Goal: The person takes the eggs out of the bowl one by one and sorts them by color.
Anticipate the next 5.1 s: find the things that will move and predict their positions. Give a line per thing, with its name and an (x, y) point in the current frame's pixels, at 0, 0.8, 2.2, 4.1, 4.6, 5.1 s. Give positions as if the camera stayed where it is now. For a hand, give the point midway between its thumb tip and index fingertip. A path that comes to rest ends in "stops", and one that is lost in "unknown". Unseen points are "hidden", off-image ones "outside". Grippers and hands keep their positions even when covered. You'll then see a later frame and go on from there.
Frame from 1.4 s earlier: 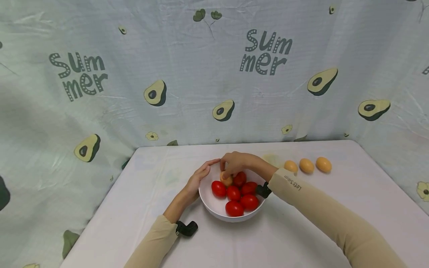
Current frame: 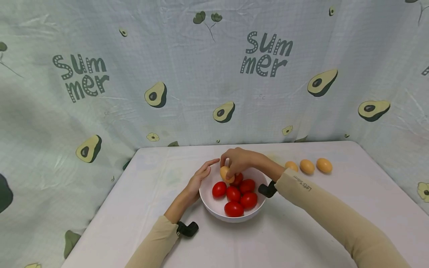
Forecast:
yellow egg: (227, 175) (249, 159) (333, 153) (342, 165) stops
right hand: (221, 175) (242, 159) (326, 151) (342, 163) stops

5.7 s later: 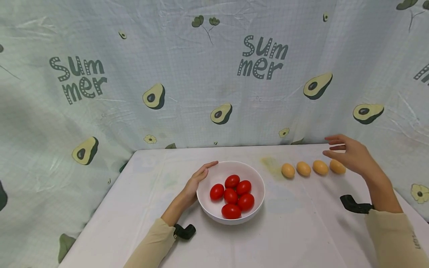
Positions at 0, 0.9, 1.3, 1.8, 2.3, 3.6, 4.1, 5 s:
red egg: (217, 192) (217, 192) (217, 192) (217, 192) (217, 192) (217, 187) (224, 175) (257, 163)
right hand: (321, 145) (283, 149) (250, 157) (219, 173) (211, 184) (213, 188) (219, 176) (252, 166)

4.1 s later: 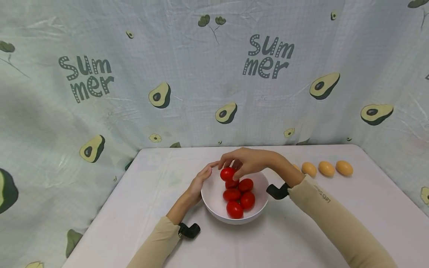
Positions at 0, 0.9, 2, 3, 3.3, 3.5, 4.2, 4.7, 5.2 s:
red egg: (228, 174) (262, 163) (301, 178) (304, 188) stops
right hand: (223, 175) (256, 166) (294, 177) (299, 187) (300, 188) (300, 189) (300, 188) (301, 188) (303, 181)

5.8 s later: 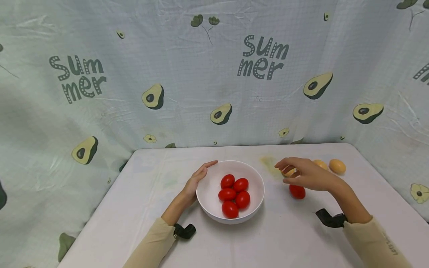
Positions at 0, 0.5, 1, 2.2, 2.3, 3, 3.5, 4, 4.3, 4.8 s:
red egg: (227, 182) (227, 182) (227, 182) (223, 186) (222, 186) (223, 184) (223, 180) (226, 174) (230, 172) (238, 168)
right hand: (276, 175) (250, 171) (225, 171) (219, 190) (219, 191) (219, 189) (219, 184) (221, 178) (224, 176) (230, 171)

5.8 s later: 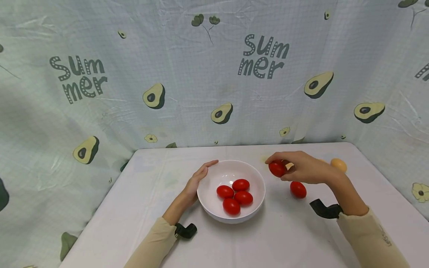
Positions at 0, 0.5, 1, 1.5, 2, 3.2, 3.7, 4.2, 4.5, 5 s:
red egg: (278, 168) (298, 171) (309, 174) (316, 178) (316, 180) (316, 186) stops
right hand: (271, 172) (290, 174) (300, 176) (307, 180) (311, 180) (310, 187) (311, 187) (311, 186) (313, 183) (307, 174)

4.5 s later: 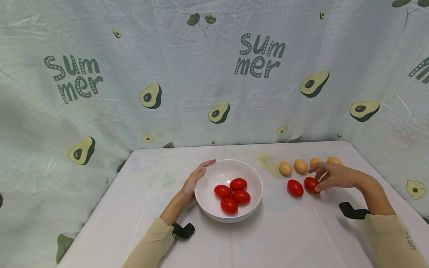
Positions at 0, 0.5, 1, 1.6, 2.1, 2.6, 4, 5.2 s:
right hand: (310, 181) (304, 172) (290, 168) (272, 172) (253, 172) (232, 172) (214, 192) (212, 190)

